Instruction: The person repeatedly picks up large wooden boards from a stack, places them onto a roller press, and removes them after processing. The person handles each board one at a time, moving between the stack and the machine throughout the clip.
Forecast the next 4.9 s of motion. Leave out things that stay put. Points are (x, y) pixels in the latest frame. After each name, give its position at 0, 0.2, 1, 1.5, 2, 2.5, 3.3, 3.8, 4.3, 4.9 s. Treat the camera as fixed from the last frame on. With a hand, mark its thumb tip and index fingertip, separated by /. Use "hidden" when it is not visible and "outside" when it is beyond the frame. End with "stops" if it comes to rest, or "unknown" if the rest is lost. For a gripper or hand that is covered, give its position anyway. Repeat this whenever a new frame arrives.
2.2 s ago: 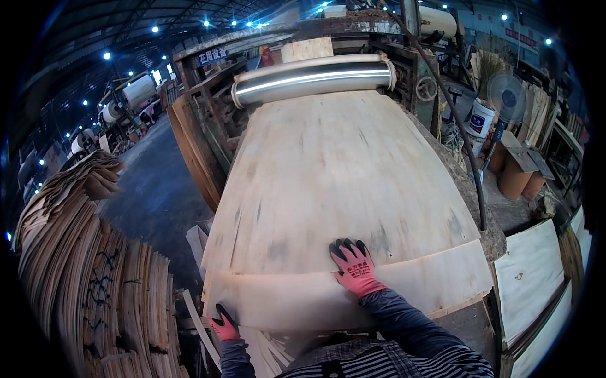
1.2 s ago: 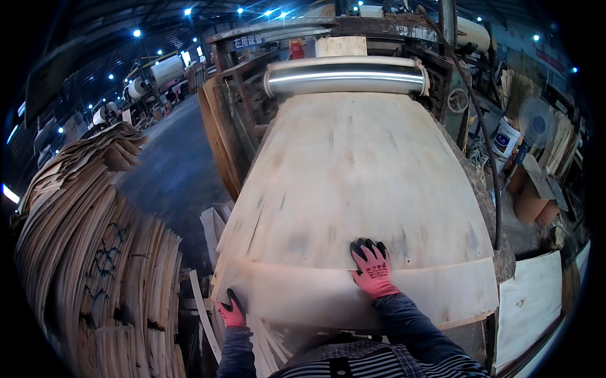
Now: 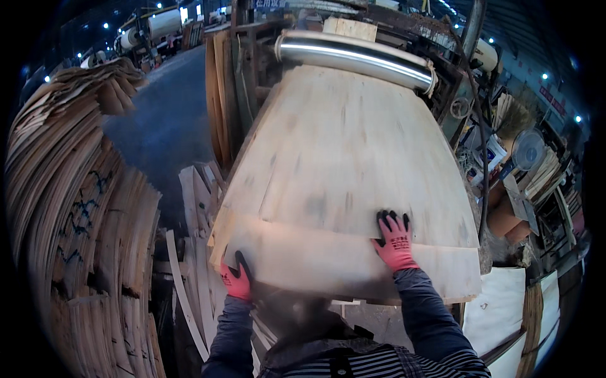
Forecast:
pale veneer sheet with grey smudges: (346, 151) (345, 153) (352, 150) (357, 150) (357, 152) (357, 151) (357, 150) (358, 150) (358, 146) (359, 144)
right hand: (376, 241)/(383, 219) (400, 245)/(405, 223) (399, 247)/(406, 226) (397, 246)/(405, 225) (396, 247)/(404, 226) (396, 246)/(404, 225) (396, 247)/(403, 225) (396, 248)/(401, 228) (398, 250)/(399, 232) (398, 252)/(399, 233)

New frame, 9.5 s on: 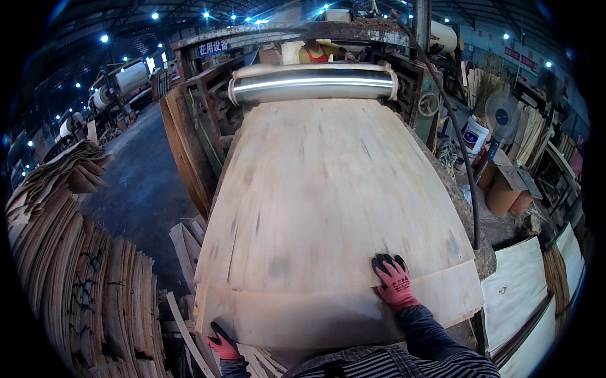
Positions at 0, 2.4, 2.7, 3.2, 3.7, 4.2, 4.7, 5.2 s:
pale veneer sheet with grey smudges: (324, 185) (329, 168) (328, 167) (322, 163) (322, 144) (289, 124) hidden hidden
pale veneer sheet with small brown knots: (329, 318) (329, 318) (329, 318) (329, 318) (329, 318) (314, 228) (292, 248) (307, 169)
left hand: (214, 326)/(203, 327) (212, 328)/(204, 327) (212, 326)/(204, 324) (212, 334)/(202, 332) (216, 340)/(215, 332) (221, 332)/(216, 323) (162, 350)/(169, 332) (216, 329)/(194, 310)
right hand: (379, 285)/(378, 269) (360, 240)/(357, 224) (360, 240)/(357, 223) (364, 238)/(359, 222) (361, 201)/(359, 184) (339, 355)/(341, 324) outside/(360, 371) (330, 239)/(326, 220)

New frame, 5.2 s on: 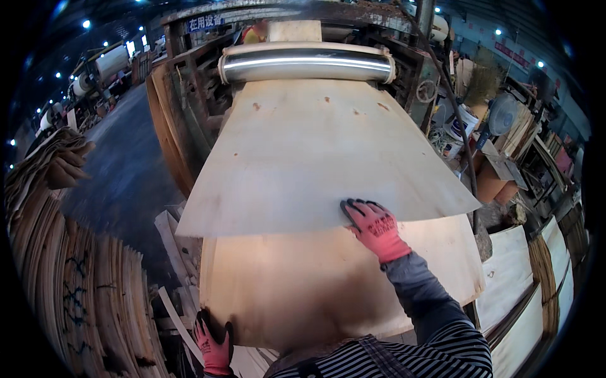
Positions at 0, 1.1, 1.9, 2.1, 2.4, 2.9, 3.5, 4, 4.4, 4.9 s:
plain cream veneer sheet: (322, 282) (243, 315) (330, 137) (316, 122) (316, 122) hidden hidden hidden hidden hidden
veneer sheet with three large dark knots: hidden hidden (343, 255) (343, 255) (308, 276) (268, 346) (337, 150) (316, 118) hidden hidden
smooth tan veneer sheet: hidden hidden hidden hidden hidden hidden (334, 280) (321, 235) (300, 242) (318, 181)
left hand: (228, 332)/(201, 314) (152, 347)/(143, 321) (206, 325)/(195, 317) (206, 329)/(191, 313) (175, 322)/(172, 304) (132, 354)/(113, 328) (204, 313)/(190, 303) (205, 318)/(197, 302) (141, 343)/(135, 315) (158, 297)/(161, 274)
right hand: (352, 227)/(349, 206) (408, 352)/(422, 323) (333, 191)/(334, 172) (316, 231)/(320, 202) (372, 346)/(373, 312) (419, 344)/(434, 319) (363, 215)/(365, 198) (345, 302)/(340, 265) (425, 329)/(437, 307) (396, 279)/(400, 252)

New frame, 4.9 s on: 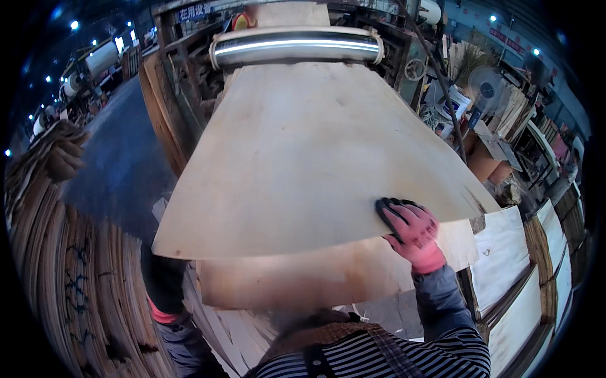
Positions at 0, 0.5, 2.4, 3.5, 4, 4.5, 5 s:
smooth tan veneer sheet: (308, 151) (316, 114) hidden hidden hidden hidden hidden
whitish veneer sheet with small specks: (317, 279) (317, 279) (319, 114) hidden hidden hidden hidden
whitish veneer sheet with brown streaks and splits: hidden hidden (323, 238) (222, 268) (300, 130) (292, 85) (292, 85)
narrow veneer strip: hidden hidden hidden hidden hidden (263, 207) (309, 217)
left hand: (155, 263)/(158, 241) (211, 287)/(198, 275) (225, 300)/(216, 283) (129, 331)/(124, 284) (283, 305)/(268, 266) (271, 300)/(255, 263) (297, 338)/(297, 323)
right hand: (385, 237)/(386, 209) (343, 169)/(342, 147) (337, 175)/(334, 160) (435, 288)/(451, 254) (365, 200)/(359, 176) (325, 191)/(329, 173) (377, 294)/(372, 283)

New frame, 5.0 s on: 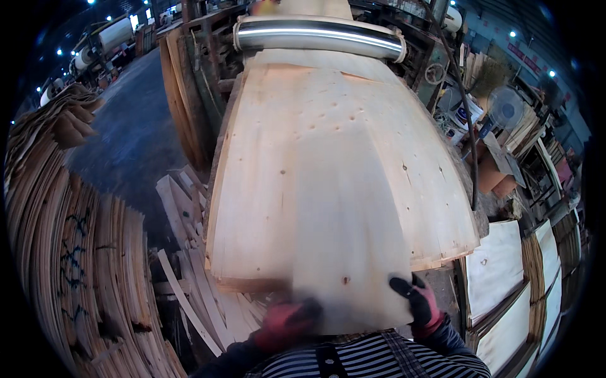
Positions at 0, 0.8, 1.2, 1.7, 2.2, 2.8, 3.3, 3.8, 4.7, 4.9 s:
narrow veneer strip: (346, 194) (342, 114) (337, 87) hidden hidden hidden hidden hidden hidden hidden
pale veneer sheet with dark dots: (270, 180) (270, 180) (318, 166) (301, 200) (355, 129) (356, 88) (315, 104) hidden hidden hidden
grey-streaked veneer sheet: hidden hidden hidden (255, 269) (255, 269) (350, 192) (311, 186) (340, 144) (332, 74) (332, 74)
veneer sheet with tan stripes: hidden hidden hidden hidden hidden hidden (293, 254) (314, 218) (332, 186) (328, 175)
left hand: (312, 324)/(313, 308) (231, 276)/(204, 257) (218, 268)/(209, 253) (188, 238)/(190, 207) (215, 274)/(204, 265) (227, 263)/(227, 256) (198, 208)/(216, 179) (216, 273)/(207, 260) (235, 262)/(232, 246) (236, 236)/(242, 215)
right hand: (395, 281)/(389, 270) (386, 176)/(376, 177) (371, 148)/(368, 141) (388, 273)/(395, 241) (387, 233)/(386, 203) (341, 165)/(346, 142) (410, 245)/(410, 221) (407, 247)/(408, 215) (344, 231)/(344, 192) (384, 273)/(386, 236)

